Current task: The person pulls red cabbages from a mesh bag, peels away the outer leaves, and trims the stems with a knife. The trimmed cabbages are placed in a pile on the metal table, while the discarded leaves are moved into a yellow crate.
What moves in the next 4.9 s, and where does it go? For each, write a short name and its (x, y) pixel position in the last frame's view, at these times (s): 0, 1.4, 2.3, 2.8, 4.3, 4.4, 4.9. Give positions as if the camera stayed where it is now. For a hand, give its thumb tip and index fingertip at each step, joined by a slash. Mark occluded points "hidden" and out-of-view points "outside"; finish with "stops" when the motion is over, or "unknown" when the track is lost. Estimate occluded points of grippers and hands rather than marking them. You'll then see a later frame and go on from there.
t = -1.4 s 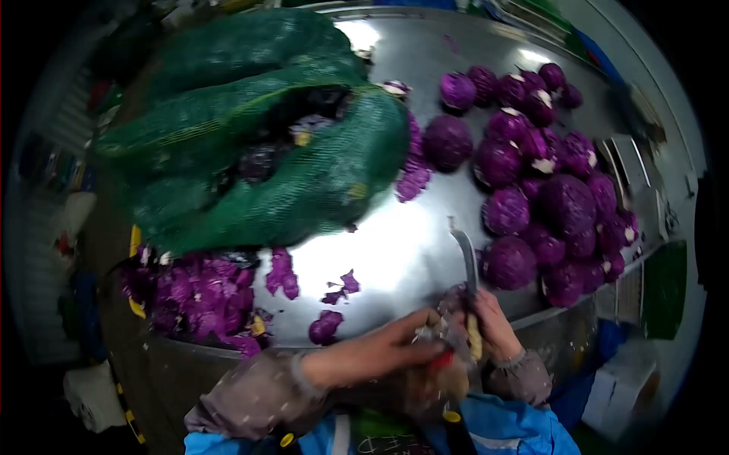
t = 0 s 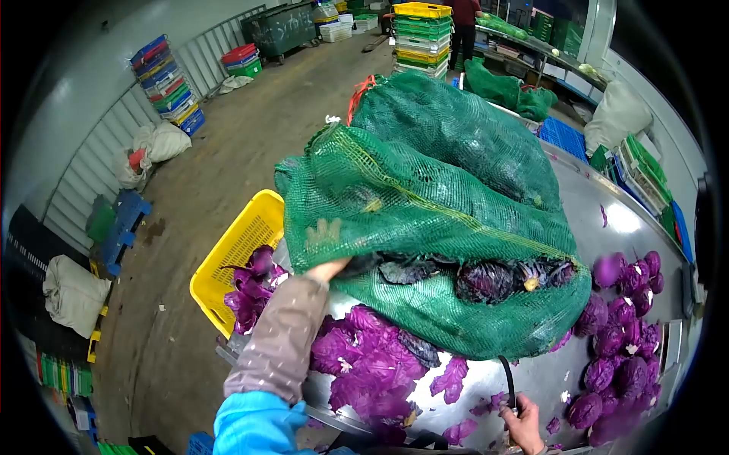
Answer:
curved knife: (510, 387) (383, 376) (413, 349) (379, 375) (374, 362) (355, 360) (386, 324)
red cabbage: hidden (364, 392) (382, 375) (353, 381) (360, 374) (359, 373) (351, 371)
left hand: (349, 241)/(338, 226) (368, 414)/(359, 373) (393, 396)/(367, 353) (357, 401)/(321, 359) (372, 381)/(333, 352) (373, 379)/(334, 353) (350, 378)/(325, 342)
right hand: (502, 409)/(502, 405) (381, 407)/(388, 370) (415, 371)/(418, 363) (392, 396)/(388, 376) (389, 382)/(382, 363) (376, 377)/(369, 357) (385, 338)/(393, 327)

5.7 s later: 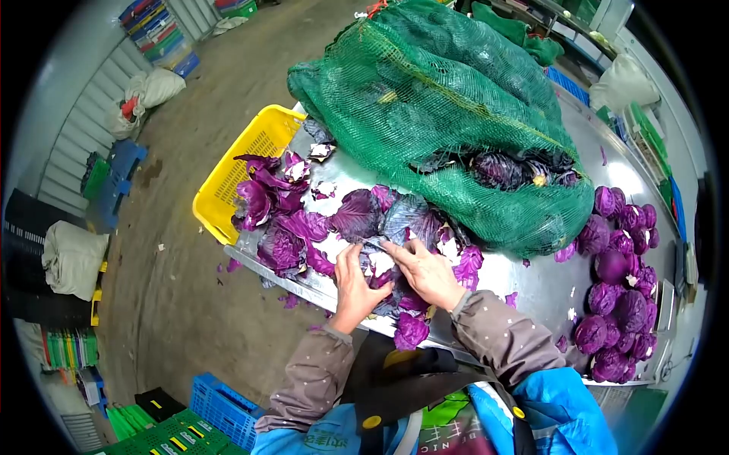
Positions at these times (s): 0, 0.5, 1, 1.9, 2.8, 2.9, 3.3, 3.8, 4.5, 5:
curved knife: (380, 247) (401, 224) (419, 237) (407, 218) (371, 263) (368, 259) (397, 224) (372, 259) (407, 250) (402, 248)
red cabbage: (377, 271) (363, 272) (373, 272) (378, 272) (380, 277) (379, 276) (390, 274) (391, 282) (385, 264) (372, 274)
left hand: (387, 281)/(359, 243) (366, 292)/(338, 248) (391, 279)/(349, 245) (394, 289)/(362, 243) (396, 277)/(360, 252) (397, 276)/(359, 250) (403, 294)/(366, 258) (400, 295)/(371, 257) (397, 283)/(362, 244) (379, 272)/(355, 240)
right hand: (400, 264)/(387, 245) (408, 240)/(415, 234) (431, 258)/(429, 235) (406, 237)/(412, 228) (390, 278)/(374, 259) (387, 270)/(374, 252) (405, 239)/(410, 223) (398, 262)/(398, 252) (412, 271)/(419, 261) (402, 262)/(403, 252)

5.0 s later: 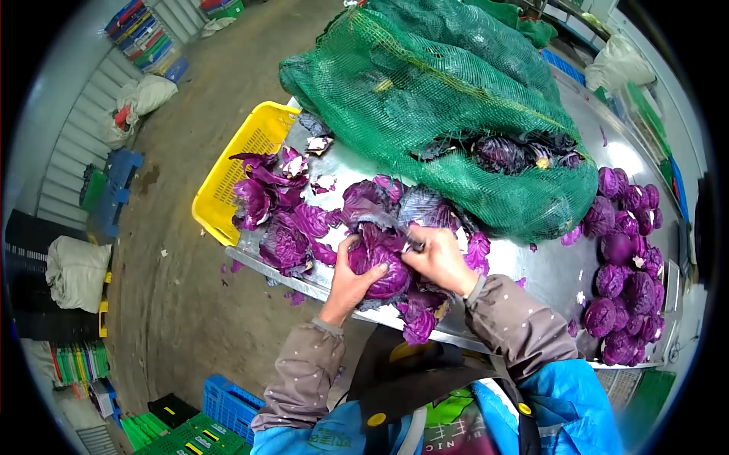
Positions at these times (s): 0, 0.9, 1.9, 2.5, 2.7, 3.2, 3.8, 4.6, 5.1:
curved knife: (408, 239) (420, 218) (388, 242) (405, 198) (425, 182) (370, 243) (433, 186) (391, 239) (478, 189)
red cabbage: (378, 267) (359, 259) (386, 264) (383, 259) (365, 258) (376, 277) (377, 293) (381, 270) (392, 248)
left hand: (385, 265)/(358, 233) (309, 251)/(355, 239) (407, 269)/(366, 235) (397, 273)/(358, 242) (357, 280)/(334, 237) (390, 310)/(351, 238) (344, 325)/(360, 254) (378, 287)/(355, 228) (351, 244)/(410, 234)
right hand: (408, 253)/(408, 243) (394, 264)/(392, 248) (424, 269)/(402, 242) (412, 221)/(415, 208) (425, 213)/(426, 204) (397, 265)/(377, 238) (428, 223)/(424, 216) (406, 274)/(404, 248) (468, 244)/(472, 211)

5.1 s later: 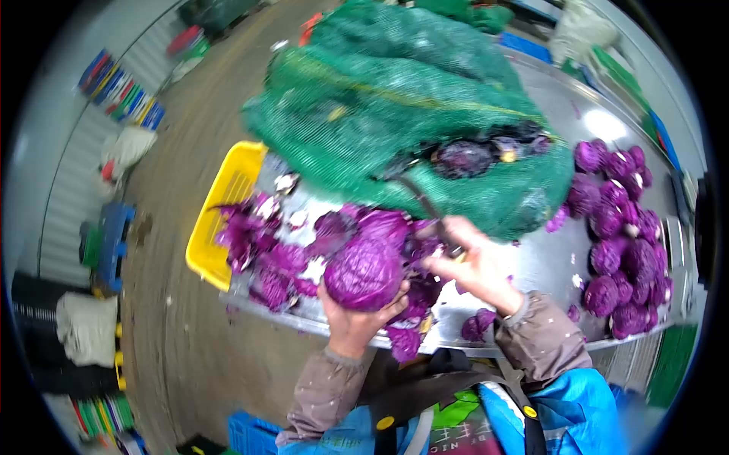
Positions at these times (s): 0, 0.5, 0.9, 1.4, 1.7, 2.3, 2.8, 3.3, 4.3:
curved knife: (427, 207) (593, 220) (644, 225) (669, 228) (658, 200) (505, 155) (473, 152) (482, 202) (401, 241)
red cabbage: (363, 274) (546, 233) (673, 233) (659, 234) (647, 223) stops
red cabbage: (462, 158) (462, 158) (462, 158) (462, 158) (462, 158) (456, 162) (456, 160) (418, 217) (373, 269)
heap of loose purple cabbage leaves: (336, 237) (336, 237) (346, 256) (310, 255) (297, 238) stops
left hand: (319, 278)/(374, 260) (559, 274)/(520, 220) (497, 292)/(494, 272) (384, 282)/(388, 262) (422, 180)/(420, 160) (458, 161)/(417, 158) (453, 165)/(442, 169) (396, 228)/(375, 201) (396, 276)/(353, 251)
right hand: (425, 263)/(425, 230) (591, 243)/(571, 232) (675, 231)/(681, 234) (668, 237)/(671, 237) (653, 198)/(653, 195) (516, 182)/(513, 167) (470, 171)/(481, 150) (477, 242)/(466, 219) (426, 265)/(419, 259)

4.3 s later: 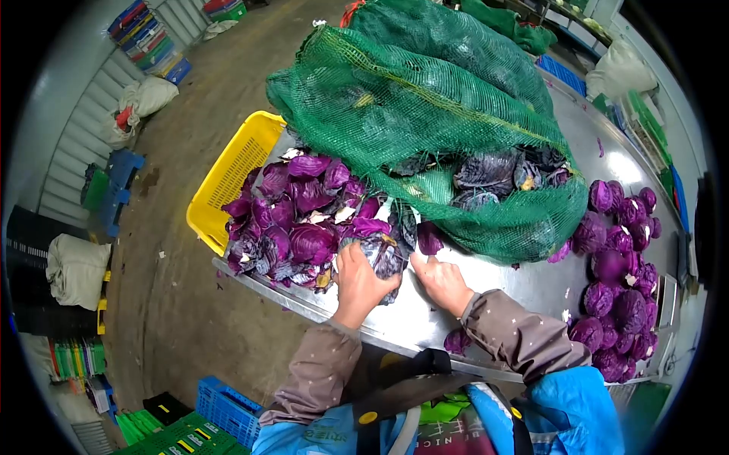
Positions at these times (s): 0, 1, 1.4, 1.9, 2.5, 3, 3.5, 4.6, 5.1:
curved knife: (406, 241) (407, 257) (390, 255) (363, 252) (365, 266) (370, 242) (368, 281) (360, 242) (398, 265)
red cabbage: (374, 264) (357, 283) (336, 272) (332, 278) (355, 287) (365, 279) (331, 284) (341, 273) (331, 281)
heap of loose purple cabbage leaves: (302, 218) (302, 218) (248, 186) (242, 201) stops
left hand: (395, 275)/(356, 242) (371, 313)/(339, 274) (351, 295)/(317, 254) (332, 303)/(317, 258) (371, 298)/(335, 266) (389, 290)/(357, 259) (349, 298)/(309, 267) (359, 291)/(319, 256) (347, 290)/(307, 263)
right hand: (425, 270)/(420, 263) (412, 269)/(411, 257) (293, 204)/(300, 196) (372, 262)/(358, 248) (381, 288)/(371, 266) (384, 257)/(383, 247) (370, 291)/(373, 279) (366, 250)/(374, 243) (401, 284)/(410, 285)

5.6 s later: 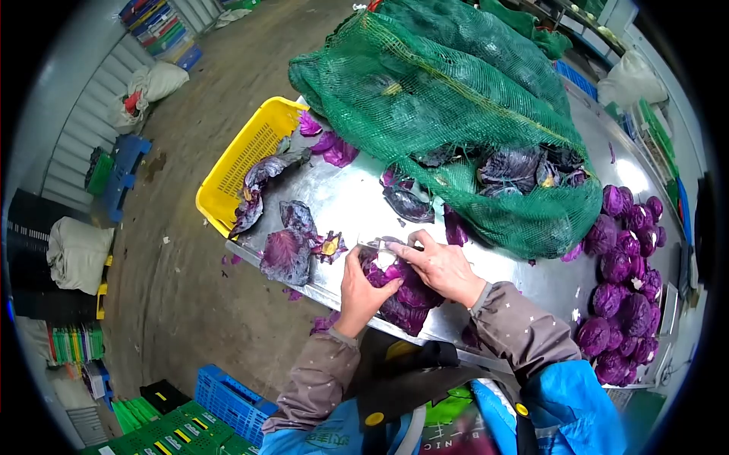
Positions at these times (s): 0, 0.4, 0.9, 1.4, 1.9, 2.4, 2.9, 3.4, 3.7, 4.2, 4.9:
curved knife: (382, 245) (386, 223) (407, 211) (456, 235) (425, 239) (402, 224) (420, 237) (413, 246) (436, 205) (423, 242) (441, 192)
red cabbage: (384, 266) (388, 253) (377, 262) (398, 261) (398, 275) (408, 269) (406, 258) (414, 260) (419, 262) (403, 265) (349, 265)
left hand: (399, 277)/(360, 245) (397, 268)/(365, 235) (361, 283)/(337, 261) (413, 276)/(374, 245) (408, 297)/(374, 261) (414, 294)/(391, 253) (420, 269)/(391, 235) (428, 272)/(399, 239) (432, 278)/(402, 242) (411, 281)/(381, 240) (313, 261)/(333, 244)
right hand: (415, 260)/(393, 242) (407, 229)/(384, 219) (413, 237)/(415, 222) (451, 256)/(455, 241) (442, 266)/(431, 241) (418, 239)/(412, 221) (429, 251)/(438, 244) (440, 270)/(424, 243) (443, 233)/(443, 211) (428, 264)/(429, 247) (441, 229)/(448, 216)

